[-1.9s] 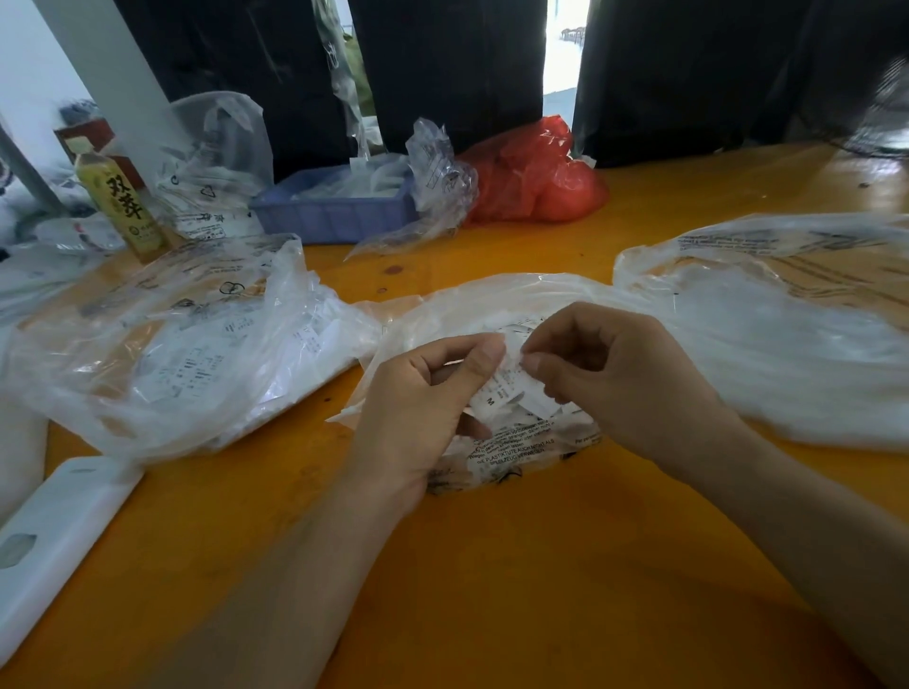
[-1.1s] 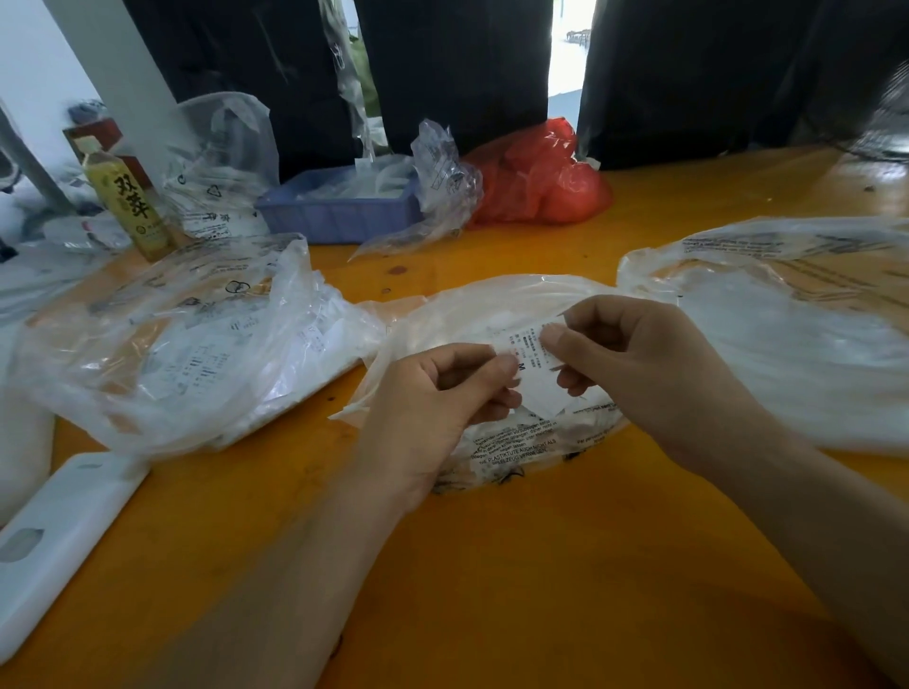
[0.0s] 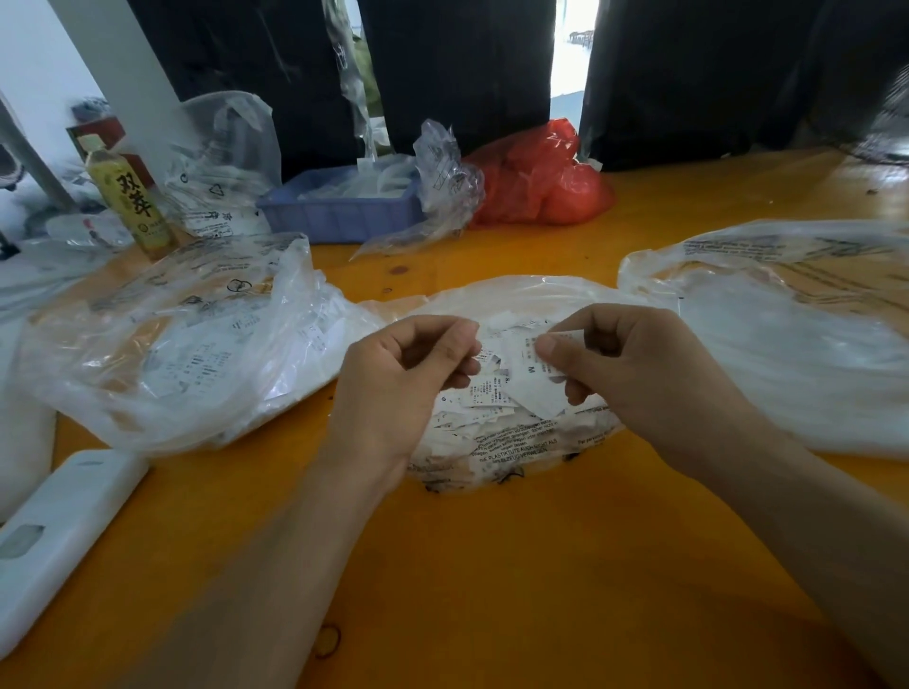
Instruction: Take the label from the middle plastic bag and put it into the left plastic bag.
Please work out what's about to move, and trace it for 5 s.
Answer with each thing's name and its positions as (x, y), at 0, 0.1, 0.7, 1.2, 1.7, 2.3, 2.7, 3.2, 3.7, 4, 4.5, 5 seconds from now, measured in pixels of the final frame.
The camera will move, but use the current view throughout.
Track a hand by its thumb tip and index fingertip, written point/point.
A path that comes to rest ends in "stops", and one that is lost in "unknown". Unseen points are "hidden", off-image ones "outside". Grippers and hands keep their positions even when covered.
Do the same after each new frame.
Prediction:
white printed label: (554, 349) (548, 355) (428, 301) hidden hidden hidden hidden hidden hidden hidden hidden hidden
white printed label: hidden hidden hidden hidden hidden hidden hidden hidden (537, 396) (560, 326) (584, 319) (557, 326)
left hand: (469, 322)/(474, 322) (485, 331)/(481, 315) (391, 301)/(398, 270) (199, 352)/(188, 347) (517, 326)/(537, 324) (515, 344)/(518, 351) (511, 357)/(513, 331) (514, 356)/(513, 353) (474, 336)/(477, 334) (477, 346)/(478, 334) (484, 340)/(493, 337) (496, 346)/(505, 344)
right hand: (539, 336)/(544, 355) (535, 342)/(540, 358) (553, 311)/(544, 306) (747, 344)/(758, 342) (721, 307)/(742, 338) (516, 383)/(530, 312) (523, 351)/(524, 338) (533, 344)/(541, 356) (539, 393)/(540, 370) (579, 321)/(565, 334) (571, 329)/(592, 335) (561, 319)/(558, 328)

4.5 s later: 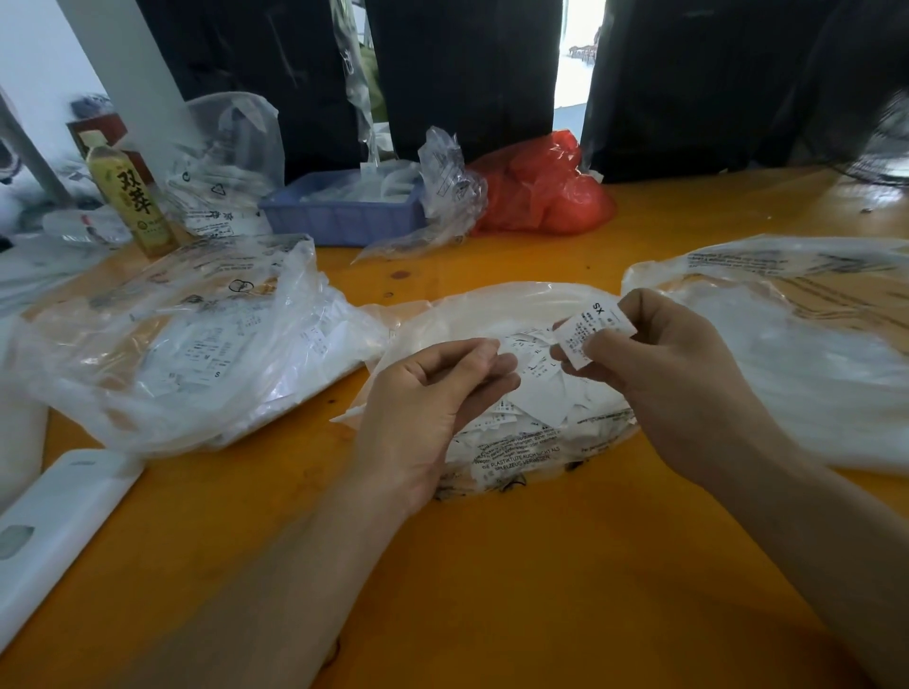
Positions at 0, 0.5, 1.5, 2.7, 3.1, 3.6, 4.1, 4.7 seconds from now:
white printed label: (591, 328) (564, 335) (544, 359) (497, 401) (465, 330) hidden hidden hidden
left hand: (492, 347)/(499, 344) (503, 354)/(511, 351) (518, 363)/(517, 355) (509, 359)/(509, 348) (464, 339)/(459, 291) (184, 348)/(187, 346) (440, 322)/(453, 313) (520, 340)/(533, 336)
right hand: (578, 338)/(599, 344) (568, 328)/(565, 337) (551, 351)/(555, 363) (523, 373)/(520, 369) (593, 310)/(597, 300) (770, 352)/(776, 358) (765, 325)/(761, 346) (579, 322)/(583, 315)

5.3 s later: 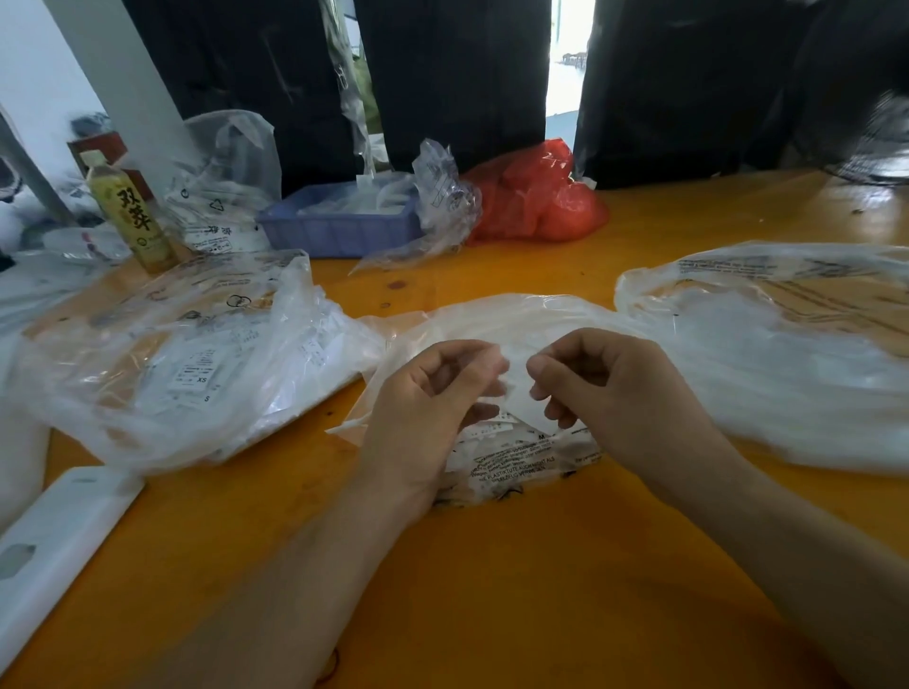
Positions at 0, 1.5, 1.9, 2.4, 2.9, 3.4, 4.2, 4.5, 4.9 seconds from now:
white printed label: hidden (571, 326) (565, 321) (547, 347) (545, 345) (530, 377) (521, 384) (428, 322) hidden
left hand: (500, 353)/(499, 350) (502, 376)/(508, 355) (503, 367)/(518, 362) (514, 372)/(524, 361) (514, 376)/(531, 372) (508, 372)/(518, 370) (514, 385)/(506, 357) (412, 324)/(404, 276) (179, 376)/(194, 366)
right hand: (534, 357)/(536, 370) (569, 342)/(577, 319) (573, 322)/(564, 326) (555, 343)/(552, 346) (555, 337)/(553, 339) (547, 362)/(532, 359) (545, 357)/(542, 353) (601, 305)/(605, 300) (748, 353)/(762, 355)

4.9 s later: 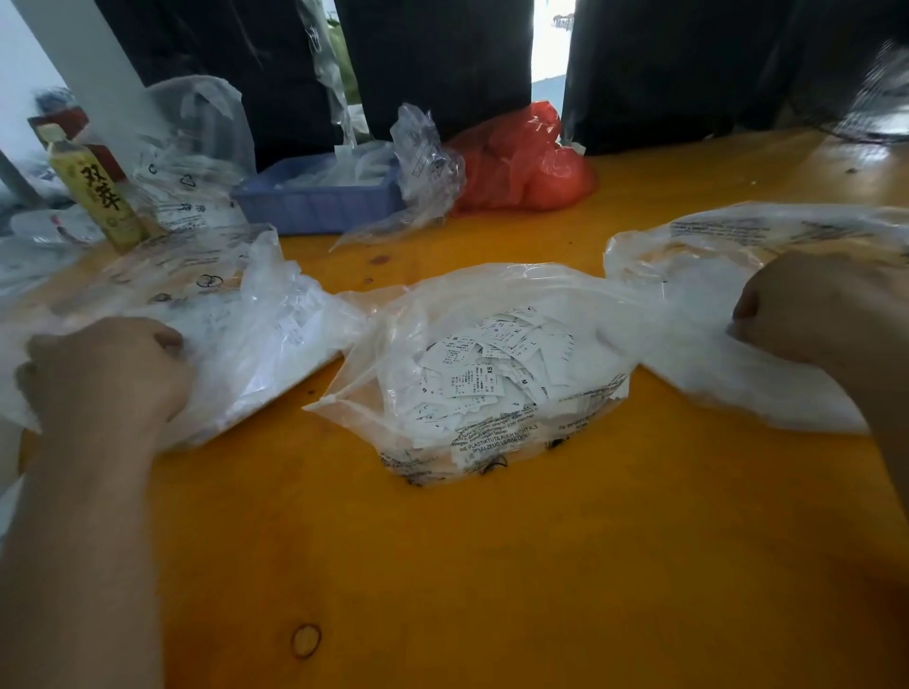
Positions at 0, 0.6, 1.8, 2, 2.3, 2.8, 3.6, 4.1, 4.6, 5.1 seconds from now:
left hand: (151, 359)/(168, 349) (428, 304)/(444, 284) (505, 362)/(503, 363) (500, 357)/(500, 359) (482, 337)/(485, 339) (504, 344)/(498, 322) (469, 319)/(477, 320) (451, 306)/(462, 316) (437, 328)/(445, 310) (430, 325)/(441, 304)
right hand: (737, 319)/(751, 320) (630, 231)/(620, 244) (529, 303)/(518, 300) (508, 333)/(517, 347) (524, 309)/(536, 323) (492, 362)/(506, 377) (531, 293)/(528, 309) (499, 343)/(499, 347) (478, 385)/(463, 358) (513, 319)/(522, 325)

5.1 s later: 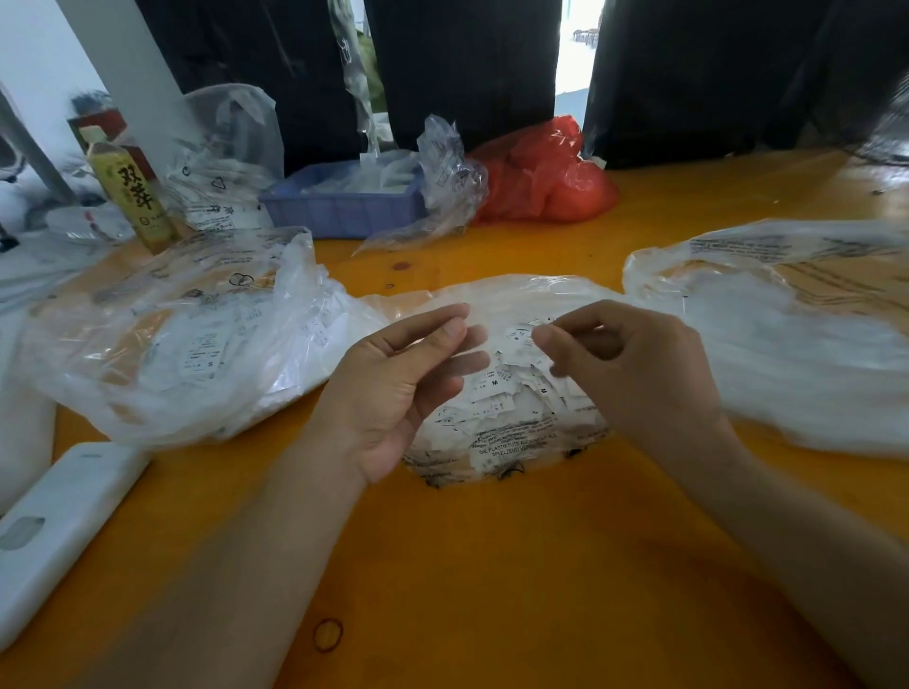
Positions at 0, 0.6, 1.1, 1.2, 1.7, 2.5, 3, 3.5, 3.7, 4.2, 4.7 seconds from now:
white printed label: hidden (575, 318) (563, 317) (563, 316) (542, 344) (507, 363) (497, 354) (386, 356) (337, 357) (198, 360) (198, 360)
left hand: (459, 331)/(470, 311) (485, 344)/(497, 333) (497, 352)/(507, 337) (497, 349)/(506, 335) (498, 352)/(505, 334) (499, 345)/(506, 332) (497, 363)/(496, 320) (178, 335)/(198, 324) (198, 356)/(208, 336) (433, 321)/(462, 314) (503, 317)/(526, 327)
right hand: (539, 328)/(547, 334) (578, 306)/(569, 305) (570, 309)/(565, 292) (571, 310)/(567, 291) (554, 335)/(544, 320) (541, 345)/(539, 340) (541, 343)/(545, 333) (764, 309)/(777, 318) (770, 333)/(779, 348) (775, 305)/(788, 333) (568, 308)/(583, 310)

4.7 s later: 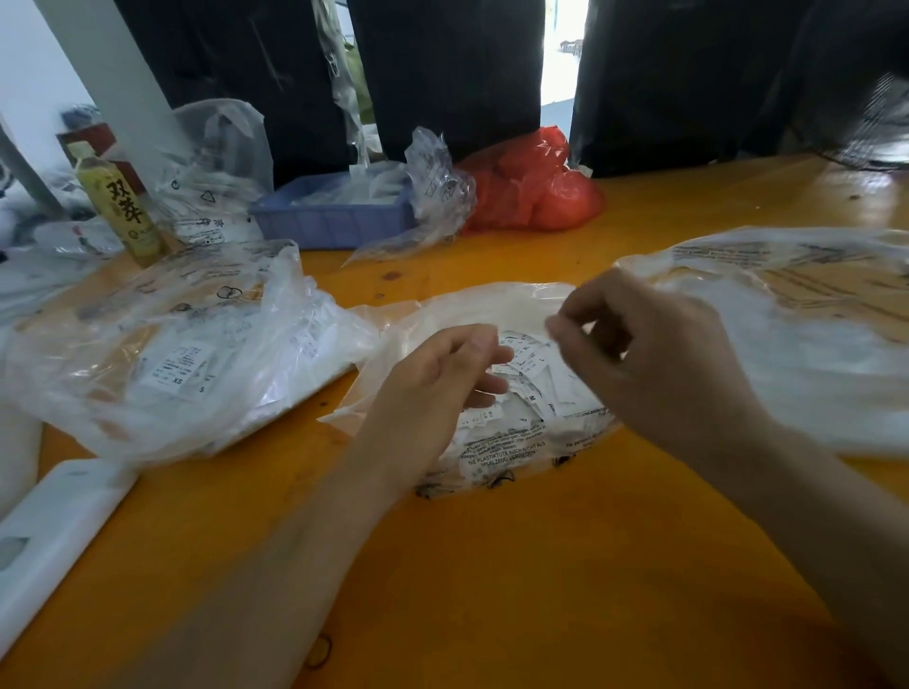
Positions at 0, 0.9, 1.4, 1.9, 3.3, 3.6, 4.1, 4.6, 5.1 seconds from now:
white printed label: hidden hidden hidden hidden (541, 349) (559, 346) (553, 345) (550, 349) (525, 380)
left hand: (487, 328)/(511, 337) (489, 356)/(490, 347) (485, 350)/(485, 341) (456, 333)/(464, 325) (456, 349)/(459, 340) (464, 355)/(464, 342) (476, 359)/(482, 346) (476, 362)/(479, 342) (496, 364)/(494, 344)
right hand: (551, 318)/(566, 319) (519, 346)/(524, 374) (511, 349)/(503, 344) (473, 349)/(483, 338) (531, 359)/(542, 335) (557, 346)/(579, 345) (551, 335)/(542, 341) (544, 340)/(541, 331) (524, 375)/(514, 355)

